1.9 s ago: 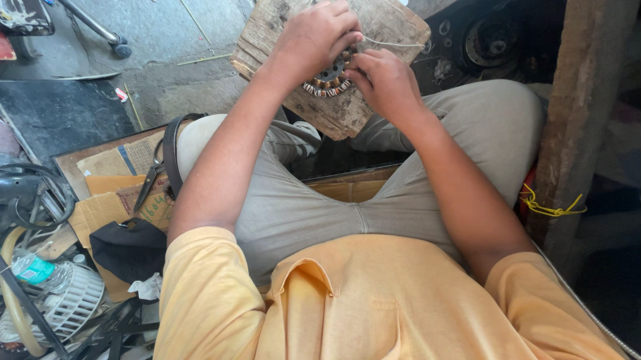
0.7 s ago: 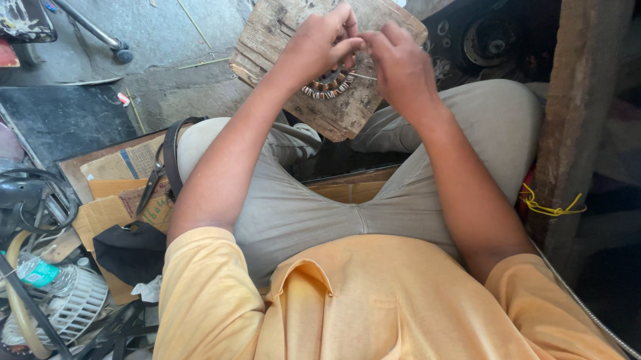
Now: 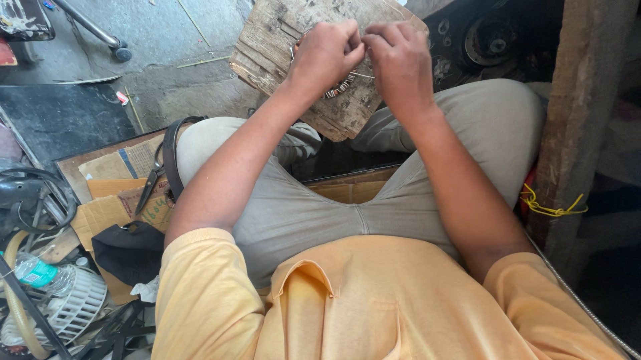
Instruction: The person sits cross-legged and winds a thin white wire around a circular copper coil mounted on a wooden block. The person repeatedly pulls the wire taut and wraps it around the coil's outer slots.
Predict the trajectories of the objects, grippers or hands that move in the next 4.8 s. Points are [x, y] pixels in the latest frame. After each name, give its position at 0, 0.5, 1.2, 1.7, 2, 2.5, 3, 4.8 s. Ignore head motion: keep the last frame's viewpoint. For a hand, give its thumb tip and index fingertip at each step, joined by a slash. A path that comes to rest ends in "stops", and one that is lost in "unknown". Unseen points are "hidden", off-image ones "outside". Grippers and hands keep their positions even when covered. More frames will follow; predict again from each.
thin white wire: [365, 76] [362, 80] [359, 76] [357, 75] [356, 74] [405, 47] [408, 49] [288, 60]
left hand: [362, 42]/[351, 44] [349, 55]/[341, 63] [341, 75]/[342, 71] [343, 72]/[343, 66] [340, 67]/[339, 62] [342, 67]/[341, 61] [341, 64]/[344, 60] outside
right hand: [369, 46]/[365, 35] [361, 55]/[361, 49] [368, 74]/[365, 68] [365, 77]/[360, 71] [364, 75]/[363, 70] [362, 74]/[364, 71] [360, 76]/[362, 73] [365, 70]/[369, 63]

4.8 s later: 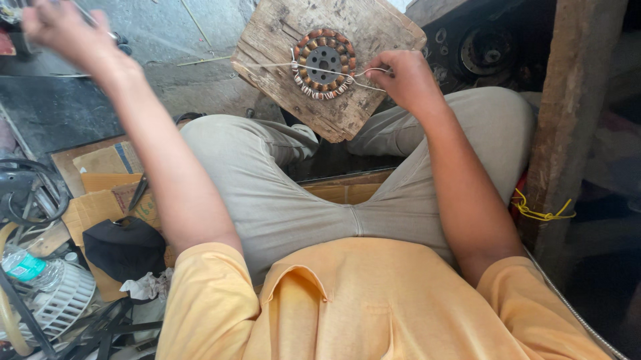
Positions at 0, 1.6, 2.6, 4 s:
thin white wire: [290, 64] [355, 76] [307, 55] [308, 58]
left hand: outside [338, 76]/[346, 58] [305, 32]/[292, 18] [274, 46]/[267, 48]

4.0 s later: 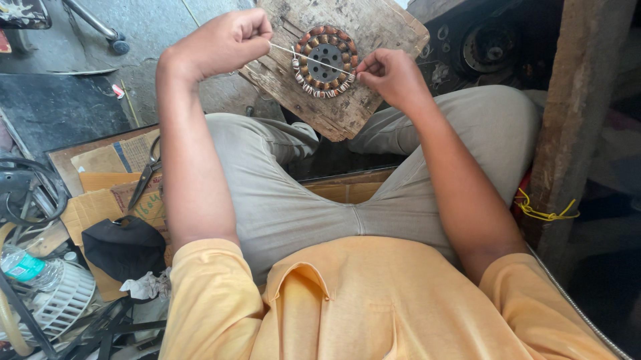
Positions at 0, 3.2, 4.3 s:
thin white wire: [306, 57] [428, 21] [373, 37]
left hand: [270, 45]/[264, 47] outside [329, 43]/[319, 45]
right hand: [360, 77]/[363, 72] [481, 34]/[482, 37] [419, 33]/[411, 33]

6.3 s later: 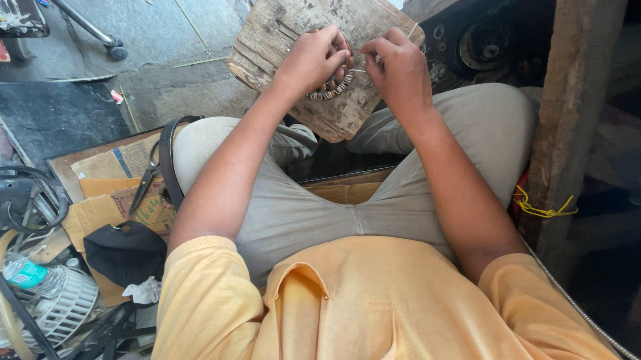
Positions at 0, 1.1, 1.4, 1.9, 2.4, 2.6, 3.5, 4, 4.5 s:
left hand: [348, 56]/[344, 55] [352, 56]/[349, 52] [350, 47]/[349, 47] [355, 42]/[346, 43] [336, 54]/[332, 45] [337, 55]/[332, 47] [342, 66]/[343, 61] [339, 67]/[344, 60] [346, 64]/[348, 66]
right hand: [367, 57]/[365, 51] [370, 59]/[376, 58] [370, 51]/[375, 47] [373, 50]/[374, 51] [376, 59]/[378, 54] [373, 61]/[375, 56] [366, 60]/[368, 52] [363, 62]/[364, 54] [361, 65]/[364, 57]

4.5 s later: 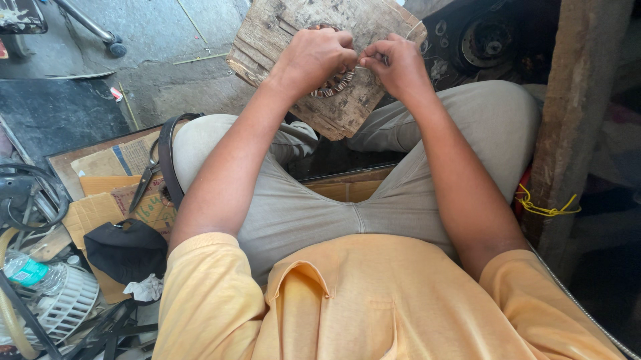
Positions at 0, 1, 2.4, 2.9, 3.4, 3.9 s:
thin white wire: [360, 65] [358, 66] [299, 59] [329, 70] [299, 55] [321, 63]
left hand: [346, 63]/[348, 64] [344, 64]/[347, 64] [303, 23]/[296, 14] [306, 78]/[307, 72] [251, 7]/[253, 5] [282, 69]/[282, 64]

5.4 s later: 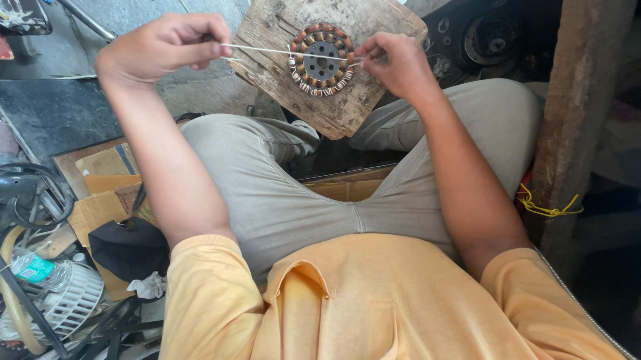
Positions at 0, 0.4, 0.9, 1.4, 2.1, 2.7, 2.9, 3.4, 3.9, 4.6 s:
thin white wire: [280, 52] [251, 58] [256, 41] [352, 8] [370, 26] [366, 35] [390, 33] [398, 28] [359, 42] [358, 58]
left hand: [220, 53]/[225, 56] [166, 66]/[169, 70] [180, 37]/[184, 43] [267, 7]/[264, 15] [339, 33]/[331, 31] [332, 41]/[325, 38] [324, 38]/[316, 36] [329, 46]/[325, 50] [345, 44]/[342, 50] [357, 43]/[351, 47]
right hand: [362, 64]/[362, 53] [356, 61]/[356, 53] [342, 63]/[343, 45] [430, 12]/[433, 22] [413, 14]/[408, 23] [401, 25]/[404, 32] [465, 8]/[469, 6] outside/[461, 2] [374, 30]/[385, 36] [363, 51]/[358, 36]

